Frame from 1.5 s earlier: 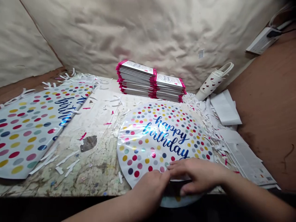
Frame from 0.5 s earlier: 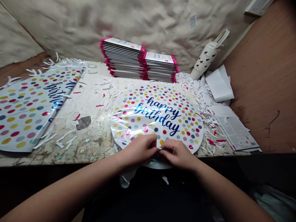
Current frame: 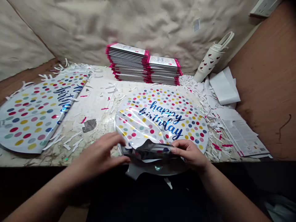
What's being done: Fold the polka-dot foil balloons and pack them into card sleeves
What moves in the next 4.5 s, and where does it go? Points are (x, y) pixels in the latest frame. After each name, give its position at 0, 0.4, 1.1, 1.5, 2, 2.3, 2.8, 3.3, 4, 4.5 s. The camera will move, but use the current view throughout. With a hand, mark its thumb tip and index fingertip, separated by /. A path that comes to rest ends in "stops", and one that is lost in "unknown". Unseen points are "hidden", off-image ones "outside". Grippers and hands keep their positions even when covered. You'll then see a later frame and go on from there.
polka-dot foil balloon: (161, 123) (160, 118) (158, 126) (159, 105) (153, 104) (159, 105) (154, 106) (140, 101) (152, 87) (146, 124)
right hand: (172, 150)/(173, 153) (184, 133)/(184, 135) (200, 143)/(193, 131) (198, 110)/(197, 115) (176, 102)/(179, 95) (175, 122)/(180, 112) (190, 109)/(197, 106) (127, 125)/(118, 113) (163, 85)/(159, 86) (163, 138)/(154, 133)

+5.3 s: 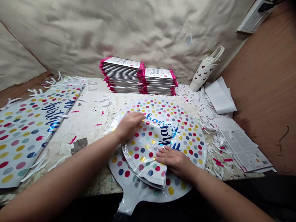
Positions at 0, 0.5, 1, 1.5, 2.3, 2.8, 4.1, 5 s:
polka-dot foil balloon: (147, 150) (148, 151) (148, 151) (143, 139) (145, 140) (153, 163) (152, 139) (161, 137)
left hand: (144, 122)/(148, 117) (164, 130)/(167, 121) (168, 141)/(173, 131) (120, 134)/(122, 121) (149, 175)/(149, 150) (144, 168)/(155, 155) (141, 141)/(138, 144) (159, 151)/(156, 141)
right hand: (164, 163)/(154, 159) (165, 161)/(156, 160) (171, 163)/(164, 165) (168, 135)/(172, 141) (168, 153)/(159, 143) (170, 159)/(176, 137) (143, 159)/(144, 134) (240, 163)/(240, 153)

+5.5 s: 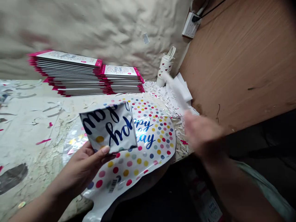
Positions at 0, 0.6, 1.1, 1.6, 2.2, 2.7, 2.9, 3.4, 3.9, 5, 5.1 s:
polka-dot foil balloon: (109, 128) (129, 140) (148, 113) (137, 124) (133, 134) (127, 136) hidden hidden hidden hidden hidden
white and pink card sleeve: (177, 93) (112, 127) (120, 146) (103, 171) (100, 178) (100, 177) (97, 179) (99, 141) (124, 167) (120, 150) (120, 142)
left hand: (112, 146)/(109, 138) (111, 148)/(120, 143) (130, 167)/(135, 165) (114, 143)/(120, 143) (120, 144)/(122, 147) (118, 143)/(121, 144) (117, 143)/(121, 145) (104, 131)/(89, 107) (115, 150)/(118, 150) (113, 150)/(114, 160) (116, 149)/(120, 158)
right hand: (183, 125)/(181, 119) (137, 143)/(129, 136) (148, 114)/(148, 111) (138, 125)/(139, 123) (137, 138)/(135, 135) (126, 136)/(128, 132) (122, 147)/(124, 145) (125, 133)/(122, 125) (122, 142)/(118, 145) (159, 125)/(158, 118) (144, 146)/(139, 126)

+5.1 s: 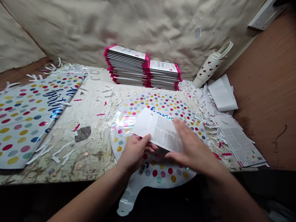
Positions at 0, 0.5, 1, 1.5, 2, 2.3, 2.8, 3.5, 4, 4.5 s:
polka-dot foil balloon: (160, 115) (160, 115) (160, 115) (160, 115) (160, 115) (160, 115) (160, 115) (160, 115) (158, 130) (160, 128)
white and pink card sleeve: (160, 131) (153, 132) (151, 127) (148, 125) (149, 125) (150, 126) (185, 109) (129, 48) (127, 51) (127, 51)
left hand: (155, 136)/(156, 146) (142, 158)/(150, 151) (148, 144)/(143, 137) (147, 139)/(149, 142) (142, 140)/(146, 148) (141, 137)/(145, 141) (153, 122)/(158, 113) (131, 55)/(136, 47) (154, 179)/(155, 181) (158, 170)/(155, 171)
right hand: (177, 143)/(176, 122) (164, 157)/(158, 150) (161, 147)/(154, 138) (157, 148)/(150, 140) (149, 152)/(148, 142) (158, 139)/(159, 144) (198, 109)/(199, 101) (188, 163)/(182, 149) (173, 148)/(170, 130) (184, 155)/(178, 148)

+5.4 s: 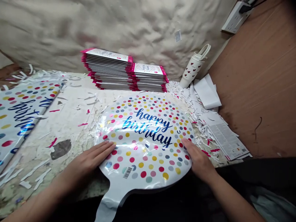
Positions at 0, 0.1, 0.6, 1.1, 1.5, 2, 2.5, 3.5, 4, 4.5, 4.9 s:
polka-dot foil balloon: (145, 136) (145, 135) (145, 129) (146, 133) (146, 133) (145, 118) (144, 113) (140, 116) (121, 113) (124, 110) (143, 82)
left hand: (103, 159)/(118, 148) (103, 156)/(118, 146) (111, 157)/(122, 148) (102, 164)/(124, 154) (110, 163)/(127, 153) (108, 122)/(107, 128) (126, 144)/(125, 129) (159, 145)/(149, 125) unknown
right hand: (190, 157)/(181, 141) (186, 157)/(177, 140) (194, 172)/(182, 139) (182, 172)/(172, 160) (185, 167)/(173, 147) (183, 120)/(184, 125) (172, 104)/(179, 103) (176, 110)/(182, 101) (120, 140)/(108, 127) (121, 123)/(120, 123) (162, 117)/(155, 107)

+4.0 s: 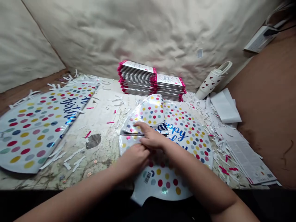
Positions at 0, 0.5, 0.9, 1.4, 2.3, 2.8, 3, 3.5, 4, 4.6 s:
polka-dot foil balloon: (147, 116) (149, 114) (179, 93) (152, 148) (155, 148) (156, 147) (157, 147) (156, 148) (156, 147) (158, 150)
right hand: (142, 140)/(132, 127) (143, 125)/(141, 125) (189, 123)/(185, 114) (171, 168)/(161, 164) (181, 156)/(173, 145) (179, 135)/(177, 126) (179, 134)/(177, 126) (177, 136)/(176, 123) (180, 135)/(174, 126) (181, 163)/(183, 142)

